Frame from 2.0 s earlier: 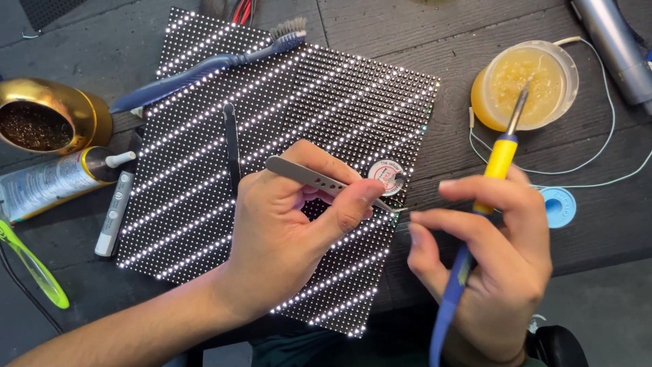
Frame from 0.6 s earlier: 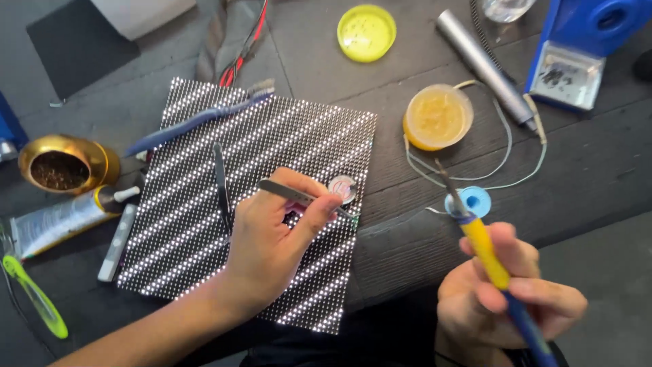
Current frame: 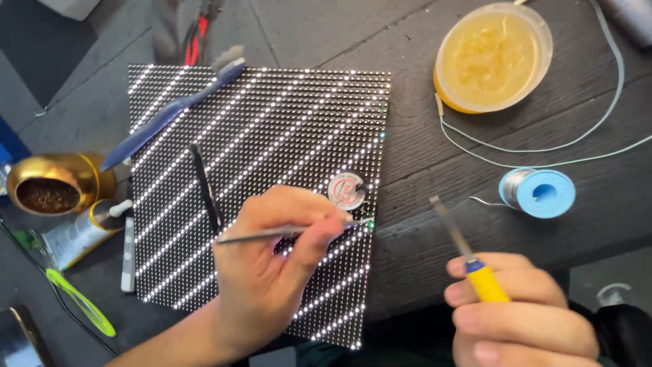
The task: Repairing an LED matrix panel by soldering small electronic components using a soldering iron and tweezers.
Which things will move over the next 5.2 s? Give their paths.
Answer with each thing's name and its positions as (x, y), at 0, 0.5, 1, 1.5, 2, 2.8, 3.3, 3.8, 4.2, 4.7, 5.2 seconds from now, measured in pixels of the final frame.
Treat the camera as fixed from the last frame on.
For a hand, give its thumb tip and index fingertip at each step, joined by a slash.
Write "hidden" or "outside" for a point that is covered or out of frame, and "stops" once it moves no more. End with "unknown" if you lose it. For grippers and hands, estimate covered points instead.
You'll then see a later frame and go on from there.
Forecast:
yellow and blue soldering iron: (489, 290) (454, 305) (450, 313) (462, 316) (467, 311) (465, 306) (462, 302) (452, 295) (454, 295) stops
silver tweezers with holes: (293, 231) (326, 227) (329, 223) (322, 218) (311, 218) (300, 221) (296, 223) stops
left hand: (333, 229)/(326, 219) (364, 225)/(346, 212) (365, 217)/(348, 207) (360, 213)/(341, 199) (353, 210)/(335, 203) (340, 212)/(323, 204) (336, 211)/(318, 207) (333, 212)/(316, 207) stops
right hand: (494, 360)/(493, 352) (447, 338)/(426, 306) (433, 339)/(423, 293) (446, 334)/(435, 325) (444, 335)/(439, 304) (442, 334)/(438, 309) (433, 325)/(426, 297) (416, 320)/(394, 285) (458, 337)/(434, 315) stops

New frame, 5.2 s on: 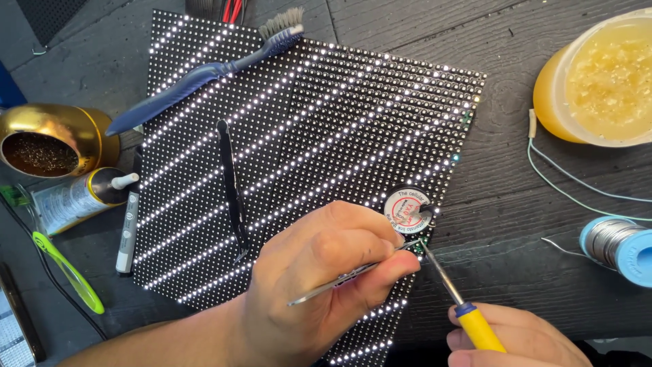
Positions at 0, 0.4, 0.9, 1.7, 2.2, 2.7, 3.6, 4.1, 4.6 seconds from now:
yellow and blue soldering iron: (481, 332) (492, 338) (495, 340) (485, 333) (480, 332) (480, 330) (479, 332) (480, 334) (489, 339)
right hand: outside/(454, 346) (467, 349)/(451, 311) (470, 361)/(462, 323) (469, 365)/(455, 332) outside/(455, 345) (466, 366)/(449, 329) (453, 364)/(450, 325) (451, 364)/(450, 331) (467, 355)/(456, 332)

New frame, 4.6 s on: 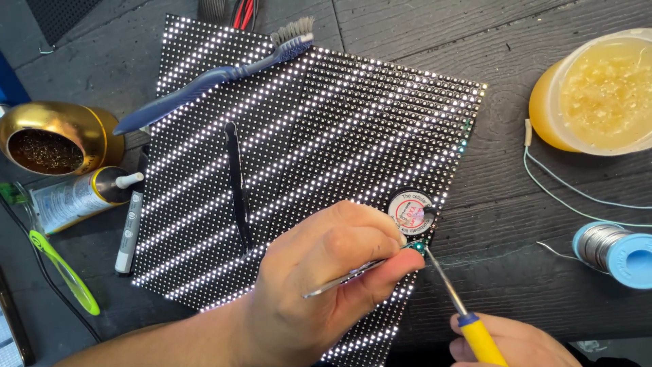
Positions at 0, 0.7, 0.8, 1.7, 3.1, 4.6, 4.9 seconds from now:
yellow and blue soldering iron: (483, 342) (489, 343) (489, 343) (477, 341) (469, 338) (484, 342) (482, 349)
silver tweezers with holes: (363, 269) (362, 269) (362, 269) (360, 275) (356, 277) (339, 257) (339, 258)
left hand: (410, 265)/(387, 255) (410, 264)/(384, 257) (409, 265)/(383, 258) (409, 269)/(385, 263) (404, 274)/(383, 264) (389, 261)/(383, 252) (388, 258)/(382, 251)
right hand: (461, 357)/(451, 335) (478, 339)/(456, 335) (479, 349)/(453, 335) outside/(446, 334) outside/(445, 350) outside/(456, 362) outside

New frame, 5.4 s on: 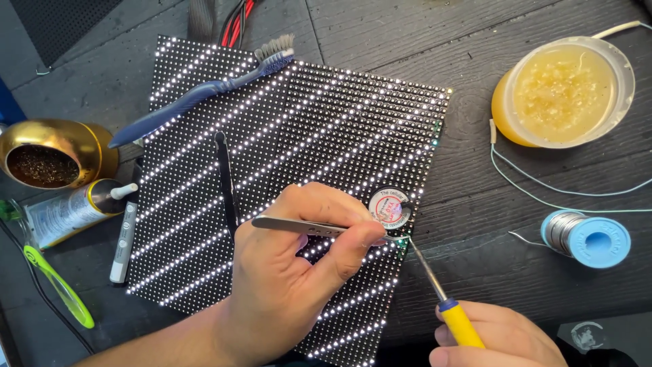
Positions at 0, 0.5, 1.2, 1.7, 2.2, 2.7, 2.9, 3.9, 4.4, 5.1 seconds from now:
yellow and blue soldering iron: (464, 327) (463, 327) (463, 327) (462, 328) (465, 329) (466, 331) (481, 335) outside outside outside
silver tweezers with holes: (326, 230) (329, 232) (329, 231) (329, 231) (328, 232) (327, 235) (316, 240) outside outside (354, 281)
left hand: (369, 228)/(364, 223) (372, 229)/(366, 222) (374, 231)/(364, 223) (374, 229)/(365, 223) (372, 231)/(362, 226) (370, 230)/(358, 226) (362, 235)/(354, 237) outside outside (386, 277)/(389, 288)
right hand: outside/(438, 351) outside/(439, 350) outside/(438, 352) outside/(439, 352) outside/(440, 350) outside/(442, 353) outside/(453, 362) outside outside outside

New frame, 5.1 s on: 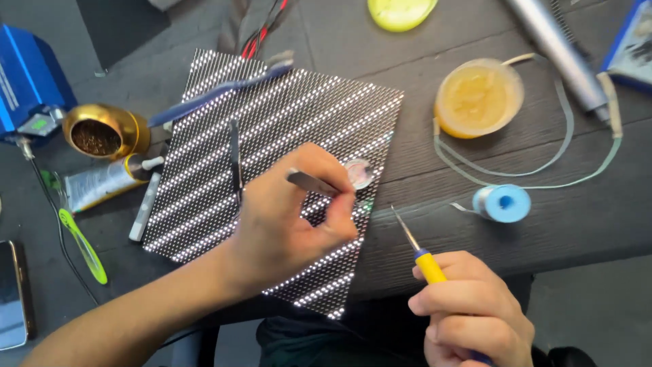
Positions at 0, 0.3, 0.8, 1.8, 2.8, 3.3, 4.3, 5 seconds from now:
yellow and blue soldering iron: (435, 275) (396, 263) (391, 249) (375, 239) (373, 245) (370, 244) (386, 253) (623, 218)
silver tweezers with holes: (321, 188) (293, 194) (294, 190) (289, 185) (283, 185) (280, 185) (273, 184) (306, 160)
left hand: (344, 191)/(342, 187) (334, 196)/(324, 201) (334, 185)/(327, 192) (327, 182)/(319, 188) (327, 186)/(317, 186) (325, 185)/(315, 189) (322, 187)/(308, 187) (319, 175)/(332, 147)
right hand: (480, 365)/(440, 334) (389, 309)/(399, 318) (371, 289)/(388, 311) (358, 279)/(370, 294) (364, 278)/(368, 298) (364, 280)/(367, 298) (385, 318)/(387, 309) (527, 248)/(537, 222)

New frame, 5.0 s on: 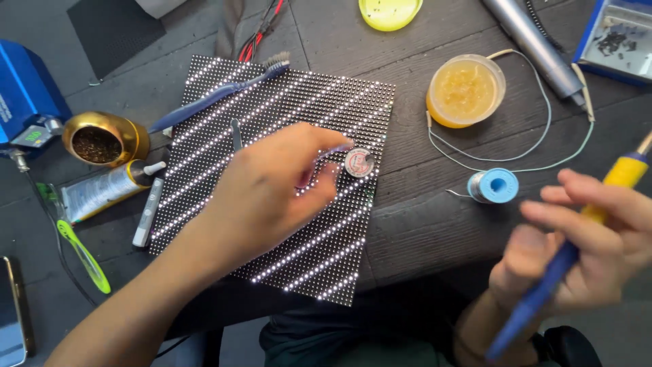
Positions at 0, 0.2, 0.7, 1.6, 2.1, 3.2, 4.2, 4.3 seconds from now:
yellow and blue soldering iron: (611, 192) (603, 180) (601, 188) (453, 198) (485, 223) outside (363, 282) (364, 278)
silver tweezers with holes: (328, 156) (347, 160) (349, 160) (356, 182) (359, 184) (296, 128) stops
blue spool of solder wire: (493, 186) (493, 186) (493, 186) (493, 186) (493, 186) (493, 186) (461, 227) (462, 231)
small round desoldering wick reel: (359, 163) (361, 165) (363, 170) (359, 208) (361, 203) (363, 196) stops
left hand: (333, 172)/(345, 146) (357, 185)/(368, 150) (367, 193)/(363, 161) (354, 235)/(357, 202) (345, 231)/(355, 200) outside (368, 289)/(362, 294) (368, 289)/(364, 291)
right hand: (531, 225)/(536, 203) (500, 216)/(519, 185) (470, 232)/(508, 195) (394, 235)/(401, 233) (418, 246)/(423, 236) outside (415, 214)/(413, 205) (412, 216)/(413, 206)

